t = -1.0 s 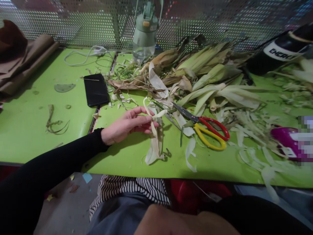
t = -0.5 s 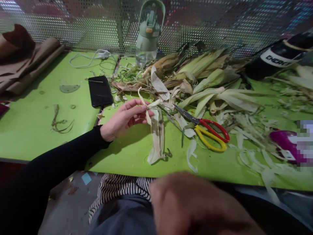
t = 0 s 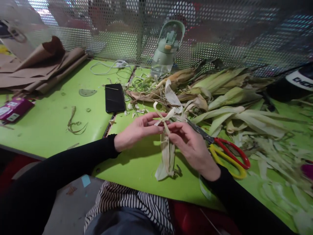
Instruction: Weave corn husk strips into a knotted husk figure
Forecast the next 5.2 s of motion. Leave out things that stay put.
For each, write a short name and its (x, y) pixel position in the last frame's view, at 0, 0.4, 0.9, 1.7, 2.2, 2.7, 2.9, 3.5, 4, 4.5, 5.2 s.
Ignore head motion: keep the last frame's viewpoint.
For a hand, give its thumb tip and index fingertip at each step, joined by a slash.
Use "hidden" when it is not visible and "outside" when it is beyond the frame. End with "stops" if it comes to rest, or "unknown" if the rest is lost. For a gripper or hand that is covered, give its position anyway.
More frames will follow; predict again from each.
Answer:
knotted pale corn husk strips: (163, 121) (168, 125) (168, 131) (168, 136) (168, 136) (166, 136) (164, 138) (169, 134) (168, 136) (167, 140) (167, 141)
left hand: (165, 128)/(169, 116) (166, 133)/(177, 126) (168, 133)/(172, 122) (171, 137)/(172, 135) (170, 137)/(170, 135) (166, 141)/(169, 137) (166, 143)/(164, 143) (172, 138)/(169, 135) (168, 139)/(165, 142) (166, 146)/(166, 148) (168, 146)/(164, 144)
right hand: (166, 133)/(166, 129) (169, 132)/(172, 121) (167, 144)/(162, 142) (174, 135)/(175, 135) (173, 140)/(173, 135) (168, 142)/(167, 142) (167, 141)/(169, 141) (169, 140)/(173, 139) (170, 143)/(168, 141) (167, 140)/(172, 136) (168, 143)/(167, 139)

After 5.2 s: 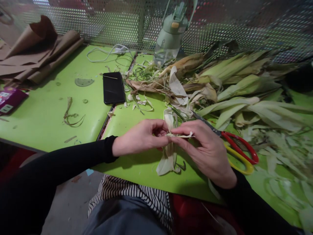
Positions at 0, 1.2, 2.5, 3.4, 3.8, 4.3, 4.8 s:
left hand: (171, 140)/(167, 138) (180, 130)/(171, 136) (180, 142)/(171, 140) (174, 137)/(169, 136) (172, 138)/(171, 133) (180, 134)/(176, 131) (175, 135)/(173, 133)
right hand: (172, 137)/(170, 133) (175, 134)/(179, 137) (177, 134)/(177, 123) (175, 138)/(172, 137) (177, 136)/(173, 136) (181, 134)/(179, 133) (176, 138)/(175, 138)

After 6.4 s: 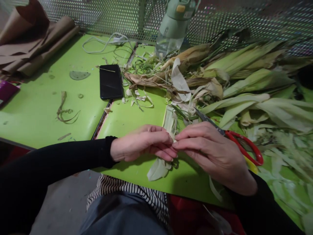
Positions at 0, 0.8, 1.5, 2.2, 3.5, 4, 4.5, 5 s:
knotted pale corn husk strips: (174, 140) (172, 136) (174, 135) (178, 133) (176, 138) (176, 141) (177, 142) (175, 140)
left hand: (176, 141)/(174, 144) (178, 141)/(173, 141) (176, 139)/(173, 136) (180, 134)/(174, 131) (180, 139)/(175, 135) (176, 138)/(174, 136) (185, 144)/(173, 136) (169, 140)/(170, 135)
right hand: (179, 143)/(174, 145) (176, 138)/(175, 139) (179, 138)/(175, 137) (185, 135)/(180, 134) (180, 137)/(177, 137) (181, 138)/(179, 142) (180, 140)/(177, 140) (176, 140)/(170, 133)

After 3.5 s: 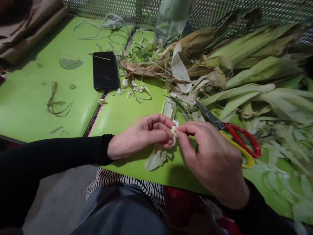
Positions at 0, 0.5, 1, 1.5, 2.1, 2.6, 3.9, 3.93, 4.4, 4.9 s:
left hand: (179, 131)/(173, 127) (175, 131)/(172, 129) (184, 136)/(171, 129) (167, 133)/(169, 128) (168, 136)/(171, 127) (171, 133)/(170, 127) (175, 127)/(171, 122) (175, 126)/(171, 121) (179, 133)/(177, 126) (183, 140)/(177, 131)
right hand: (178, 129)/(176, 130) (179, 130)/(177, 134) (179, 133)/(176, 132) (174, 132)/(168, 126) (171, 134)/(170, 130) (178, 131)/(174, 130) (180, 131)/(181, 125) (182, 129)/(182, 125) (182, 130)/(181, 134) (182, 132)/(181, 133)

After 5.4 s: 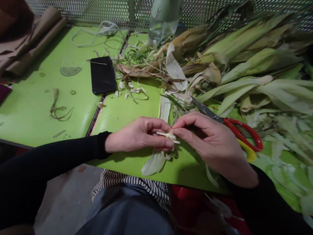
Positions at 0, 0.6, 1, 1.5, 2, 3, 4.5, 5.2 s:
knotted pale corn husk strips: (171, 135) (169, 132) (168, 130) (170, 131) (169, 128) (172, 125) (164, 127) (167, 122)
left hand: (174, 143)/(174, 137) (181, 143)/(171, 136) (179, 136)/(174, 134) (176, 136)/(176, 132) (174, 130)/(171, 128) (172, 127)/(173, 124) (180, 140)/(168, 131) (175, 125)/(169, 122)
right hand: (172, 127)/(173, 130) (171, 129)/(170, 128) (172, 128)/(172, 129) (176, 128)/(173, 132) (175, 131)/(169, 129) (171, 126)/(177, 128) (172, 127)/(174, 130) (165, 138)/(171, 148)

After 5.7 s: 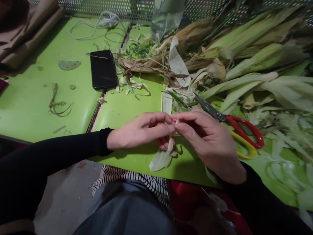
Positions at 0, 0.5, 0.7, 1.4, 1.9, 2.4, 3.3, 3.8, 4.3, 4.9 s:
knotted pale corn husk strips: (174, 129) (179, 131) (173, 114) (174, 112) (175, 115) (175, 122) (170, 126) (171, 131) (168, 121) (168, 109)
left hand: (183, 129)/(177, 131) (180, 126)/(179, 130) (167, 108)/(172, 109) (175, 112)/(176, 110) (176, 113)/(177, 112) (183, 129)/(175, 121) (172, 135)/(169, 133) (182, 133)/(173, 131) (178, 119)/(168, 123) (174, 105)/(167, 111)
right hand: (178, 120)/(174, 118) (185, 116)/(181, 122) (184, 117)/(186, 127) (167, 118)/(165, 134) (164, 131)/(169, 151) (182, 122)/(181, 126) (175, 126)/(186, 144) (175, 123)/(185, 141) (164, 135)/(167, 146) (172, 117)/(168, 119)

